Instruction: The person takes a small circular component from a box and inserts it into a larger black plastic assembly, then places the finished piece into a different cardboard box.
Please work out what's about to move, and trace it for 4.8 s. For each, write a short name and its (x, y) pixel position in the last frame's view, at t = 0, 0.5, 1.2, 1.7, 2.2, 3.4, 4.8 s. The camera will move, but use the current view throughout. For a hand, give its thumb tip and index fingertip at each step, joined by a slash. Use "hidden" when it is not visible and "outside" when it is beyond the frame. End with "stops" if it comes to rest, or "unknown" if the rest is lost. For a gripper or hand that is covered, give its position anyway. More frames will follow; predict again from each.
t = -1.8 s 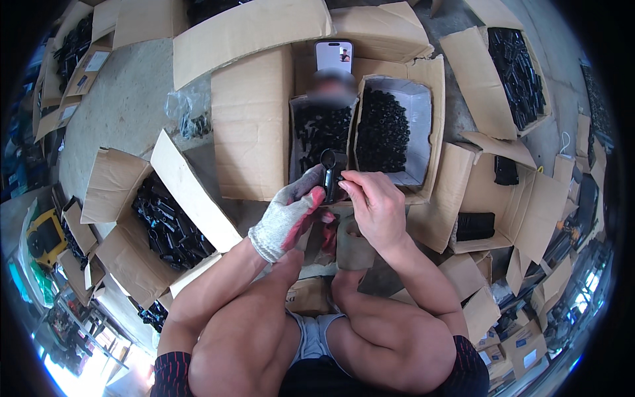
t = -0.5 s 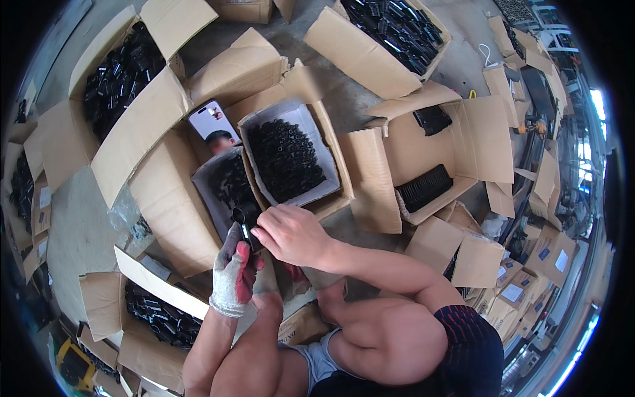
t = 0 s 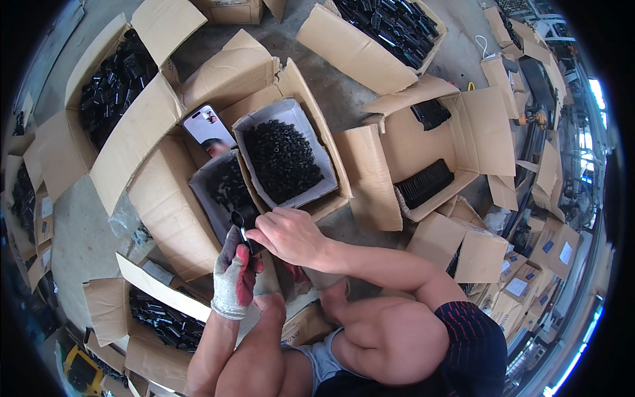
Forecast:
black pipe clamp assembly: hidden hidden (417, 113) (383, 163) (267, 237) (256, 251) (231, 247)
left hand: (243, 245)/(243, 224) (229, 250)/(229, 225) (143, 319)/(135, 321) (175, 271)/(139, 249) (268, 259)/(262, 226) (272, 275)/(245, 231) (244, 266)/(213, 227)
right hand: (254, 232)/(268, 231) (294, 215)/(299, 222) (420, 122)/(426, 118) (384, 172)/(384, 164) (274, 237)/(270, 225) (262, 239)/(266, 227) (242, 242)/(241, 235)

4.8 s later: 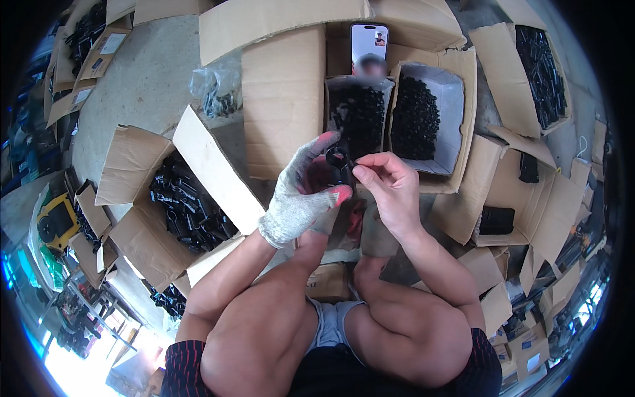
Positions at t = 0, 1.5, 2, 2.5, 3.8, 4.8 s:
black pipe clamp assembly: (340, 168) (358, 167) (354, 166) (356, 165) (358, 162) (352, 163)
left hand: (347, 194)/(331, 137) (356, 183)/(356, 166) (352, 183)/(349, 169) (356, 186)/(350, 169) (362, 185)/(352, 166) (354, 187)/(343, 166)
right hand: (356, 169)/(357, 162) (396, 145)/(398, 139) (425, 120)/(425, 113) (373, 167)/(371, 160) (364, 167)/(377, 169) (360, 174)/(375, 176)

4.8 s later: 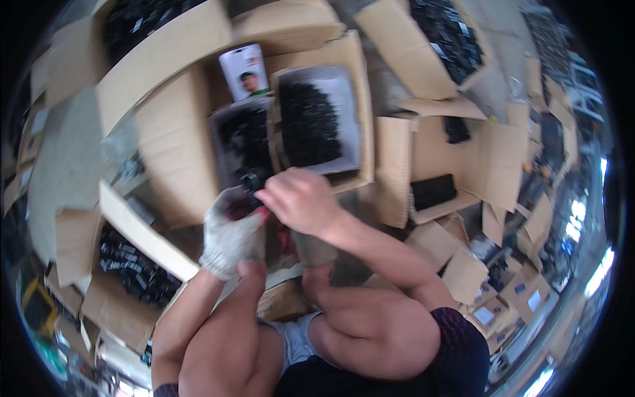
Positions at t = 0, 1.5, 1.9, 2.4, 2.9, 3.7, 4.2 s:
black pipe clamp assembly: (253, 189) (161, 308) hidden hidden hidden hidden hidden
black pipe clamp assembly: hidden (436, 138) (472, 189) outside outside outside (331, 335)
left hand: (263, 210)/(250, 192) (163, 305)/(157, 297) (148, 355)/(129, 350) outside outside outside/(372, 378) (341, 337)/(334, 307)
right hand: (260, 197)/(277, 195) (442, 144)/(443, 140) (484, 201)/(487, 189) outside outside outside/(388, 391) (341, 359)/(358, 327)

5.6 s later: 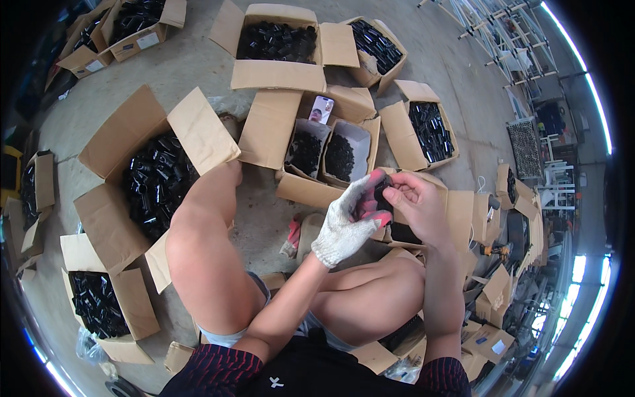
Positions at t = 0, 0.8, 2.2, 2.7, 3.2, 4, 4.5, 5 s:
black pipe clamp assembly: (382, 196) (362, 186) (290, 179) (289, 179) (307, 183) (305, 186) (318, 182) (317, 182)
left hand: (384, 222)/(374, 174) (358, 206)/(352, 165) (290, 182)/(278, 170) (292, 183)/(278, 170) (312, 194)/(296, 171) (312, 193)/(296, 171) (316, 185)/(315, 182) (313, 189)/(310, 183)
right hand: (384, 192)/(382, 183) (365, 182)/(364, 176) (304, 163)/(303, 165) (308, 157)/(309, 155) (316, 183)/(318, 180) (308, 189)/(308, 184) (318, 183)/(323, 176) (317, 181)/(325, 174)

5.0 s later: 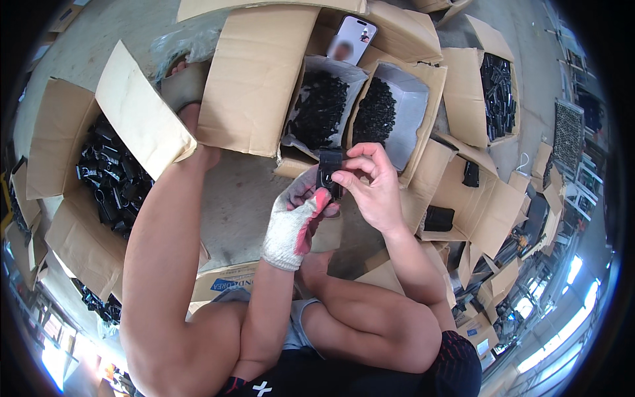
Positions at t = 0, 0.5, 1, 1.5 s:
black pipe clamp assembly: (329, 173) (318, 173) (296, 170) (307, 169)
left hand: (321, 192)/(318, 168) (317, 196)/(312, 173) (315, 196)/(301, 168) (317, 197)/(297, 170)
right hand: (328, 174)/(342, 156) (363, 107)/(363, 99) (355, 133)/(361, 125) (328, 176)/(333, 166)

